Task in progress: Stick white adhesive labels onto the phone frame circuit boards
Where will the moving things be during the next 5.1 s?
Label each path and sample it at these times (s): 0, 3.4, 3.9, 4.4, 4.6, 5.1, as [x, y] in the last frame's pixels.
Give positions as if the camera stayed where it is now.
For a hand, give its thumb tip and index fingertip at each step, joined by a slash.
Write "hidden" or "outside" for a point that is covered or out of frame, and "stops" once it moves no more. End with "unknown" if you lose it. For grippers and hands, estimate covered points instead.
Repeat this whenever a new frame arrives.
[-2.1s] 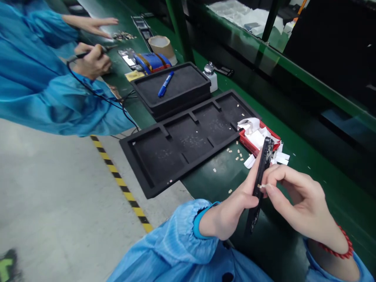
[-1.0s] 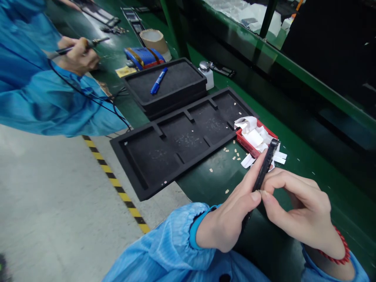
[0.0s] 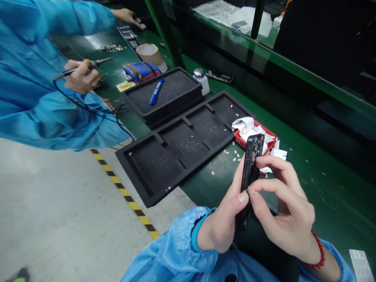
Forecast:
black phone frame with circuit board: hidden hidden hidden [235, 168] [233, 179] [215, 179]

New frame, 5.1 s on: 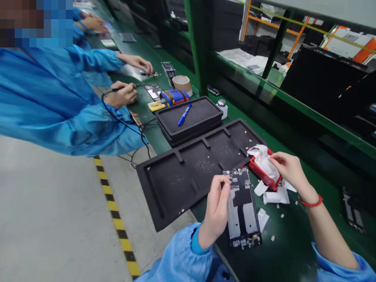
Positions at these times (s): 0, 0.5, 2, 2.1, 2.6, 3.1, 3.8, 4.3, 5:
black phone frame with circuit board: [241, 208] [238, 208] [253, 209] [253, 209] [254, 209] [253, 209] [256, 199] [230, 202] [256, 219]
small white label sheet: [263, 219] [263, 219] [263, 219] [263, 219] [263, 219] [263, 219] [263, 219] [263, 219] [267, 230]
left hand: [226, 183]/[228, 186] [228, 179]/[224, 165] [246, 202]/[239, 176] [246, 202]/[240, 176] [253, 202]/[243, 177] [250, 199]/[241, 175] [252, 192]/[240, 164] [229, 188]/[225, 177] [262, 217]/[264, 221]
right hand: [270, 160]/[271, 162] [270, 160]/[274, 162] [256, 197]/[257, 202] [256, 197]/[257, 202] [255, 198]/[257, 204] [259, 200]/[258, 198] [261, 179]/[269, 180] [269, 219]/[266, 207] [272, 226]/[271, 219]

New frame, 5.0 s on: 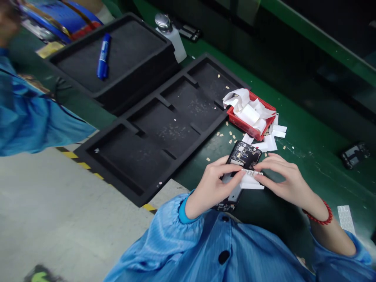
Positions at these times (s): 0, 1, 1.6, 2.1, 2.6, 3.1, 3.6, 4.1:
black phone frame with circuit board: [238, 174] [226, 174] [198, 162] [249, 166] [247, 166] [247, 164] [248, 163] [242, 169]
small white label sheet: [251, 180] [249, 169] stops
left hand: [244, 171]/[247, 174] [233, 157]/[231, 149] [198, 145]/[209, 142] [237, 172]/[245, 137] [256, 189]/[249, 126] [251, 180]/[247, 125] [247, 174]/[251, 123] [241, 176]/[248, 118]
right hand: [255, 177]/[254, 171] [316, 153]/[312, 159] [351, 142]/[345, 147] [251, 185]/[259, 189] [244, 184]/[253, 192] [244, 184]/[254, 193] [247, 176]/[251, 181] [246, 184]/[242, 188]

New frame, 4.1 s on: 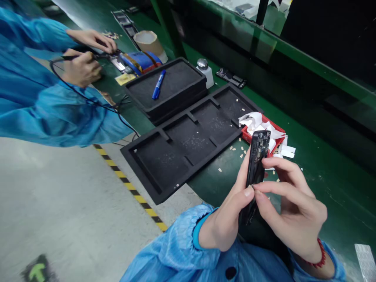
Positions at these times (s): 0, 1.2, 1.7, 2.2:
black phone frame with circuit board: [254, 176] [261, 141] hidden hidden
left hand: [253, 181]/[261, 139] [263, 162]/[270, 135] unknown

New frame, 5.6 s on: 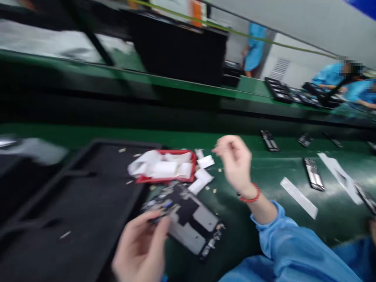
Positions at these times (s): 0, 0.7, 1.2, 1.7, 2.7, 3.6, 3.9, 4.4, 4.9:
black phone frame with circuit board: [185, 219] hidden hidden [228, 229] [207, 226] [207, 228] [206, 230] [203, 227] [202, 227]
right hand: [219, 146]/[214, 150] [233, 141]/[235, 138] [262, 135]/[267, 133] [232, 204]/[230, 207] [211, 210]/[212, 215] [210, 212]/[213, 220] [209, 214]/[211, 221] [214, 211]/[207, 211] [210, 209]/[208, 208]

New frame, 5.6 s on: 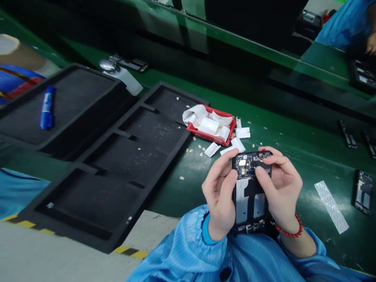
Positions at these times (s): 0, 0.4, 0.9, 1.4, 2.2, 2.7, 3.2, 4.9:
black phone frame with circuit board: [251, 192] [198, 211] [181, 194] [224, 194] [224, 194] [224, 194] [224, 214] [259, 204]
small white label sheet: [221, 174] [221, 174] [224, 178] [236, 193] [241, 191] [239, 180] [233, 172] [233, 172]
left hand: [235, 169]/[237, 150] [200, 183]/[182, 165] [176, 178]/[179, 174] [230, 183]/[233, 184] [237, 180]/[239, 180] [233, 173]/[232, 171] [229, 193]/[241, 177] [248, 190]/[261, 181]
right hand: [257, 167]/[262, 162] [246, 174]/[244, 168] [225, 174]/[224, 176] [238, 187]/[237, 186] [246, 186]/[244, 186] [254, 184]/[254, 187] [242, 178]/[240, 180] [260, 169]/[257, 175]

